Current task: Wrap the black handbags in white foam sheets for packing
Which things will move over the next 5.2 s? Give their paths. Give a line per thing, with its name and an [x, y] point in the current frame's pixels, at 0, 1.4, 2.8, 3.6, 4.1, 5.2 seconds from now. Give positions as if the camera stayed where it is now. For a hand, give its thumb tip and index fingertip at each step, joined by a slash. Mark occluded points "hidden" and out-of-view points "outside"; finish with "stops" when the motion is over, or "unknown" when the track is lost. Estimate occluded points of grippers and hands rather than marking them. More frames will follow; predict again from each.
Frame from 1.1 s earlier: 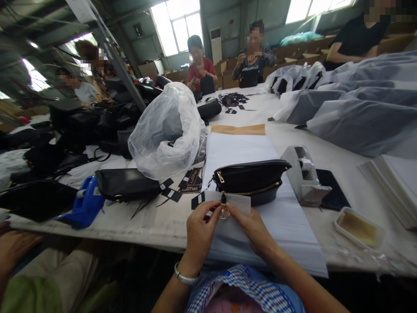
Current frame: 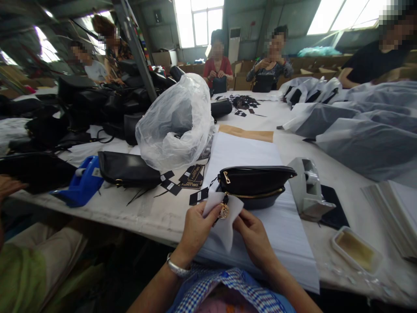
small white foam sheet: [223, 217] [219, 199] [218, 210] stops
left hand: [223, 206]/[222, 208] [213, 214]/[217, 192] [225, 212]/[224, 219] stops
right hand: [231, 216]/[227, 208] [219, 204]/[217, 212] [323, 190]/[317, 193] [325, 213]/[321, 217] [318, 230]/[309, 222] [229, 206]/[222, 206]

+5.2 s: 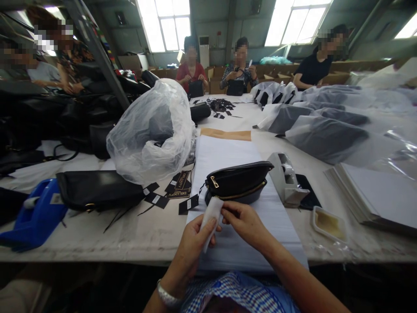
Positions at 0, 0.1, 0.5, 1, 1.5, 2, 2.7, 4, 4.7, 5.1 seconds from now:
left hand: [216, 218]/[220, 225] [218, 218]/[221, 226] [218, 220]/[221, 230] [223, 219]/[224, 226] [224, 218]/[225, 219] [219, 239]/[217, 236] [218, 234]/[212, 229] [217, 236]/[212, 228] stops
right hand: [222, 210]/[215, 212] [222, 210]/[217, 216] [219, 215]/[217, 222] [218, 210]/[213, 209] [220, 243]/[219, 244] [220, 244]/[219, 246] [301, 180]/[298, 181] [214, 233]/[216, 240] [216, 231]/[226, 239] [221, 224]/[227, 226]

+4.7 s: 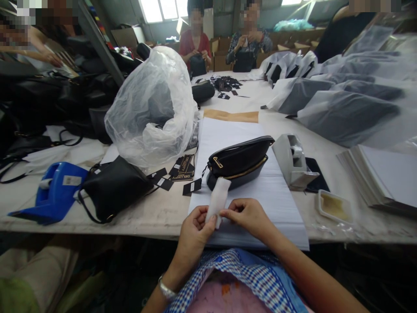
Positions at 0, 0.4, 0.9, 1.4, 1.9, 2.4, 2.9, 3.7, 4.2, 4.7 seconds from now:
black handbag with gold zippers: [238, 162] [238, 162] [238, 162] [238, 162] [237, 168] [242, 143] [238, 158] [240, 155] [238, 159] [238, 154]
small white foam sheet: [218, 202] [217, 201] [219, 196] [208, 193] [208, 191] hidden hidden [194, 170] stops
large white foam sheet: [242, 186] [242, 186] [242, 186] [242, 186] [242, 186] [242, 186] [242, 186] [242, 186] [242, 186] [232, 145]
left hand: [217, 215]/[216, 211] [216, 215]/[216, 211] [224, 212]/[204, 192] [193, 197]/[186, 180] [202, 190]/[209, 172] [183, 158]/[202, 148] [204, 172]/[217, 155] [235, 174]/[245, 157] [232, 177]/[242, 159] [234, 169]/[242, 158]
right hand: [218, 211]/[228, 218] [223, 205]/[230, 207] [216, 207]/[229, 181] [268, 162]/[269, 139] [263, 167]/[246, 148] [277, 158]/[256, 145] [271, 187]/[250, 167] [337, 163]/[336, 162] [244, 124]/[245, 120] [246, 118]/[244, 119]

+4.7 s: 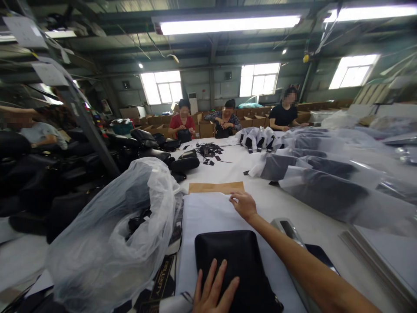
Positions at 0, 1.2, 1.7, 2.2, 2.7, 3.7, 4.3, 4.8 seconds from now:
black handbag with gold zippers: [231, 268] [241, 290] [238, 282] [238, 286] [239, 287] [233, 279] [234, 276] [232, 273]
large white foam sheet: [222, 239] [237, 271] [234, 289] [235, 305] [235, 279] [232, 273] [232, 269] [232, 269]
left hand: [230, 299]/[237, 280] [229, 307]/[235, 297] outside/[239, 308] outside/[241, 308] outside/[239, 281] [222, 270]/[223, 260] [243, 301]/[247, 281] [247, 304]/[243, 272]
right hand: [232, 199]/[230, 201] [271, 295]/[257, 290] outside outside [263, 296]/[260, 299] [259, 269]/[250, 268] [252, 254]/[251, 253] [326, 284]/[320, 282]

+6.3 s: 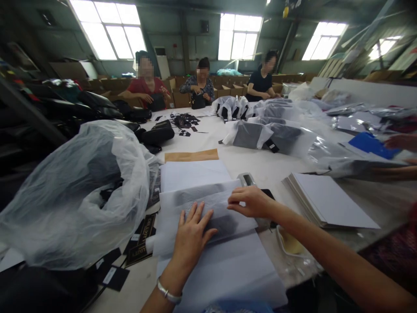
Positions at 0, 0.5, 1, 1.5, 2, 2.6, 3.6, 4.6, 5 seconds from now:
left hand: [212, 228]/[213, 211] [214, 229]/[213, 212] [214, 229]/[213, 212] [212, 229]/[213, 212] [211, 228]/[213, 212] [210, 228]/[212, 212] [185, 212]/[192, 196] [182, 211]/[181, 191] [209, 199]/[206, 184]
right hand: [230, 206]/[231, 207] [213, 196]/[218, 188] [219, 195]/[221, 197] [213, 199]/[217, 192] [256, 190]/[257, 187] [277, 216]/[272, 215] [245, 217]/[241, 218] [197, 186]/[201, 182] [223, 233]/[209, 210]

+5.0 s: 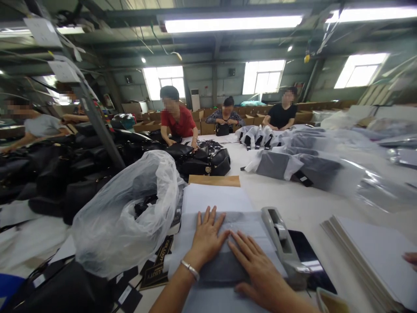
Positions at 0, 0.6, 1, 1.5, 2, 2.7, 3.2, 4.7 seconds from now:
black handbag with gold zippers: [228, 248] [214, 212] [243, 189] [322, 185] [323, 188] [323, 188] [323, 188] hidden
small white foam sheet: [168, 263] [233, 219] [261, 200] [286, 183] [282, 179] hidden hidden hidden
large white foam sheet: [228, 245] [213, 212] [242, 189] [321, 184] [322, 186] [322, 186] [322, 186] hidden
black handbag with gold charm: hidden [243, 173] [243, 173] [243, 173] [241, 175] [243, 196] outside outside
left hand: [228, 231]/[226, 214] [201, 226]/[193, 210] [234, 193]/[225, 179] [230, 180]/[226, 175] [231, 171]/[227, 170] [214, 197]/[221, 200] [200, 284]/[202, 268] [202, 311]/[200, 287]
right hand: [243, 278]/[228, 243] [236, 211]/[230, 195] [267, 183]/[263, 176] [332, 173]/[338, 176] [250, 178]/[250, 180] [265, 196]/[261, 178] [233, 273]/[237, 265] [240, 308]/[245, 275]

